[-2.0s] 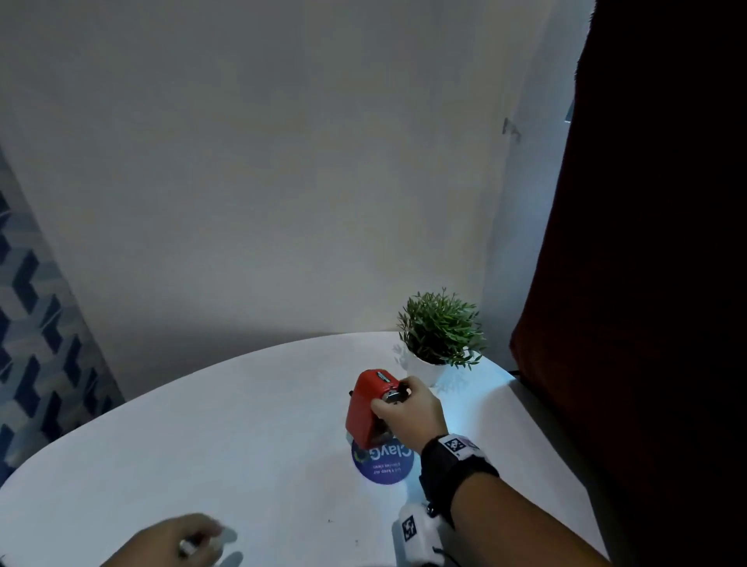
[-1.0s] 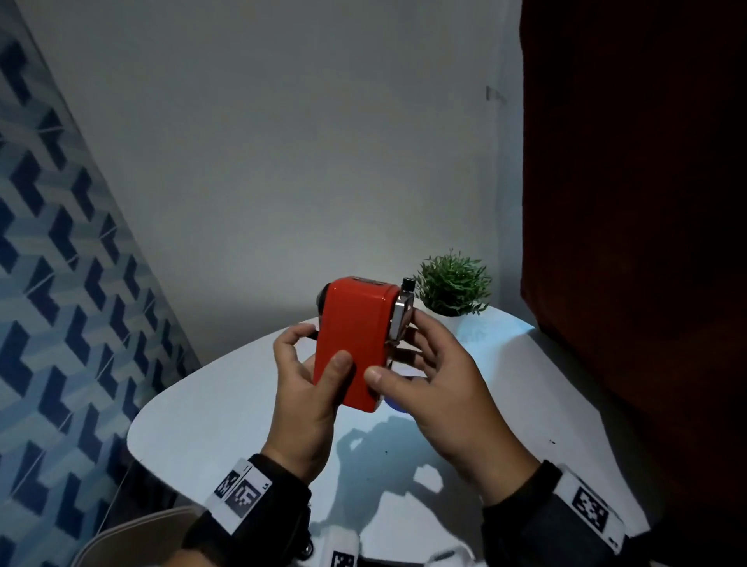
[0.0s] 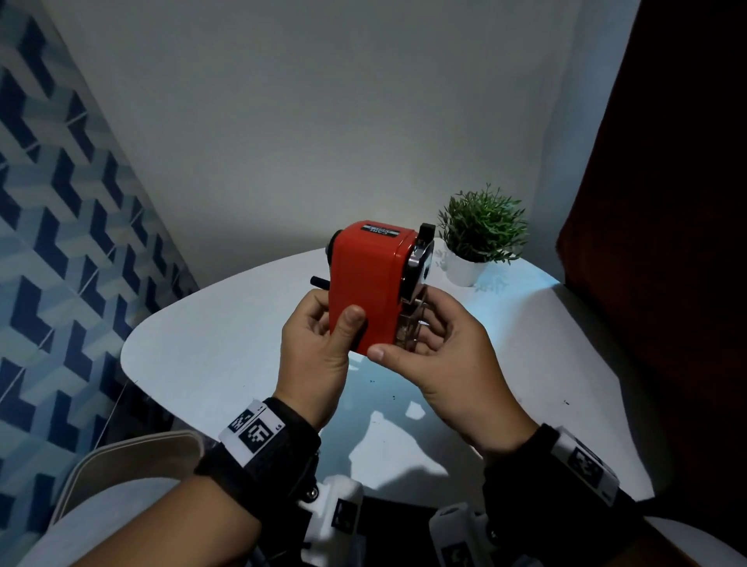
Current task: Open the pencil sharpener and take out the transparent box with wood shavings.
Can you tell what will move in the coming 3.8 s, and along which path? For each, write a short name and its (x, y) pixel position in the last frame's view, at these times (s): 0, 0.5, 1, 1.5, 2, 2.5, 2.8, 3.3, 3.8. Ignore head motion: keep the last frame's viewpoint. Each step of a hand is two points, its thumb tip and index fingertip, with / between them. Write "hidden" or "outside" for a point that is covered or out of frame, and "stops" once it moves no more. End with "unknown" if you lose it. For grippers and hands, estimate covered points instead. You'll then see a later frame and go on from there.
red pencil sharpener: (373, 286) (374, 292) (360, 298) (363, 321) (384, 320) (378, 340) (380, 350) (377, 352) (364, 374)
transparent shavings box: (410, 324) (419, 321) (403, 333) (401, 356) (419, 360) (443, 368) (443, 375) (430, 374) (377, 346)
left hand: (365, 305)/(357, 304) (364, 298)/(375, 303) (379, 322)/(337, 269) (388, 328)/(348, 282) (400, 326)/(363, 280) (394, 344)/(357, 312) (398, 361)/(363, 328) (387, 370)/(358, 325) (344, 333)/(354, 322)
right hand: (373, 354)/(397, 298) (391, 345)/(409, 301) (372, 354)/(396, 311) (377, 374)/(407, 347) (403, 383)/(436, 364) (443, 398)/(463, 361) (442, 408)/(460, 372) (435, 411)/(450, 369) (370, 390)/(387, 332)

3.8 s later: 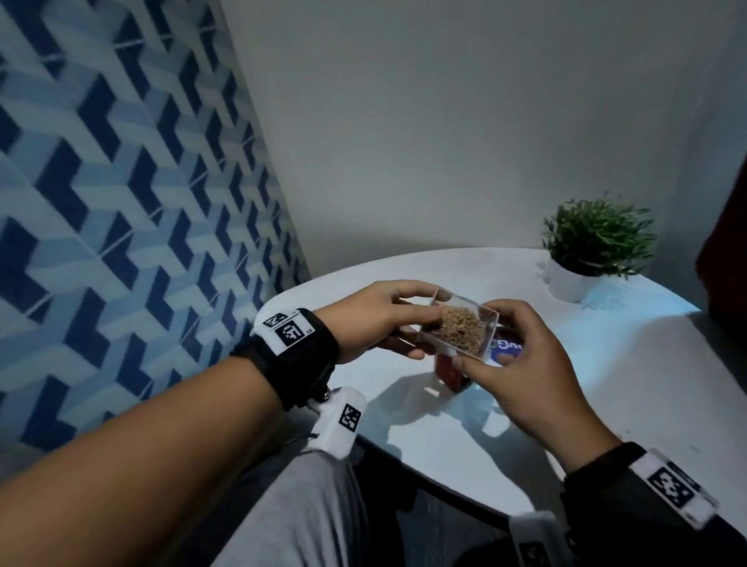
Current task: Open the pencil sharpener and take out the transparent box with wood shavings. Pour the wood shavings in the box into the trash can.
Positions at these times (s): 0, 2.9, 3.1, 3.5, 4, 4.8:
transparent shavings box: (460, 327) (232, 410) (232, 407) (233, 407) (236, 410) (227, 406)
left hand: (430, 311)/(440, 305) (219, 435)/(231, 396) (222, 432)/(231, 382) (224, 435)/(232, 393) (230, 431)/(235, 388) (236, 411)/(228, 381)

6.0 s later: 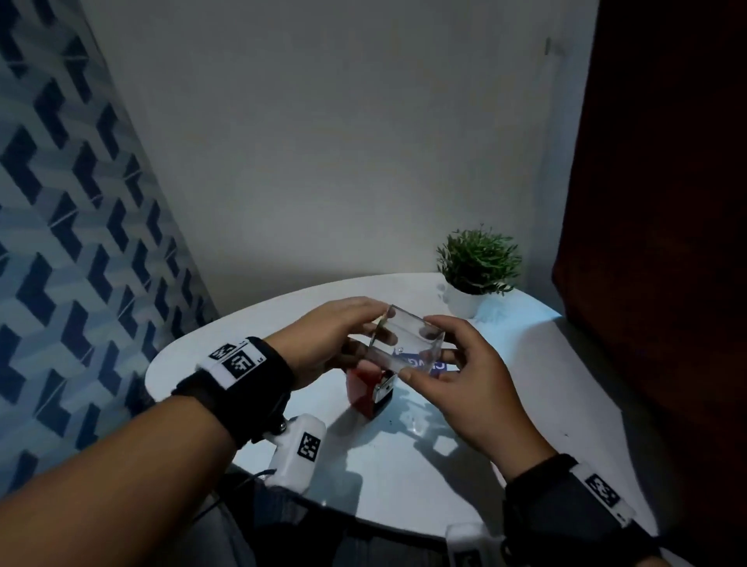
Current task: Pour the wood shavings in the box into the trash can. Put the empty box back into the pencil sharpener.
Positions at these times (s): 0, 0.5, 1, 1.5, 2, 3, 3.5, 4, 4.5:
red pencil sharpener: (370, 388) (375, 375) (377, 362) (348, 349) (354, 352) (348, 352) (348, 354) (369, 357) (400, 329)
transparent shavings box: (405, 343) (440, 378) (442, 383) (395, 367) (397, 377) (384, 382) (385, 382) (415, 381) (449, 361)
left hand: (383, 312)/(391, 319) (397, 395)/(360, 352) (383, 346)/(370, 334) (356, 330)/(347, 316) (372, 342)/(340, 313) (362, 339)/(354, 317) (362, 342)/(356, 322) (387, 345)/(371, 328) (385, 359)/(392, 344)
right hand: (405, 375)/(425, 325) (435, 402)/(453, 357) (441, 407)/(451, 361) (393, 394)/(419, 354) (378, 403)/(408, 363) (400, 389)/(391, 361) (402, 389)/(404, 367) (382, 400)/(420, 361) (414, 365)/(430, 337)

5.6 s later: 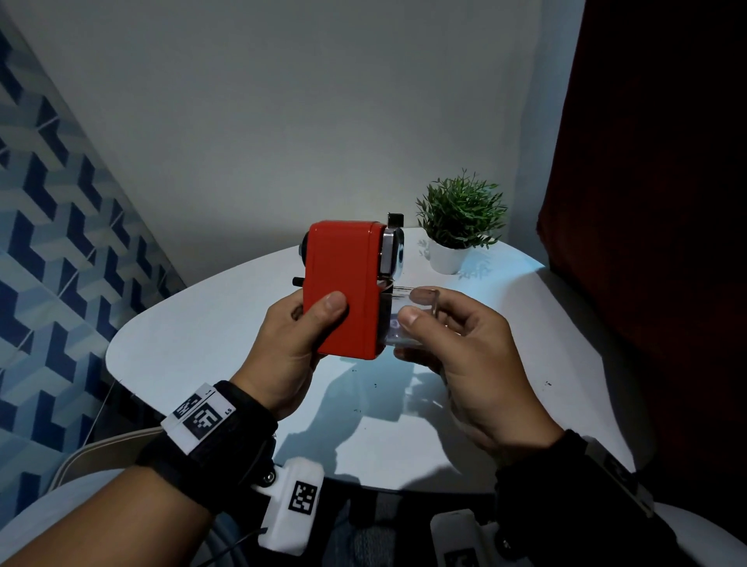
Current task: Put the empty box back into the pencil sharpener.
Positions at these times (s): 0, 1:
transparent shavings box: (411, 317) (388, 324)
right hand: (398, 321)/(407, 300) (394, 315)/(394, 281)

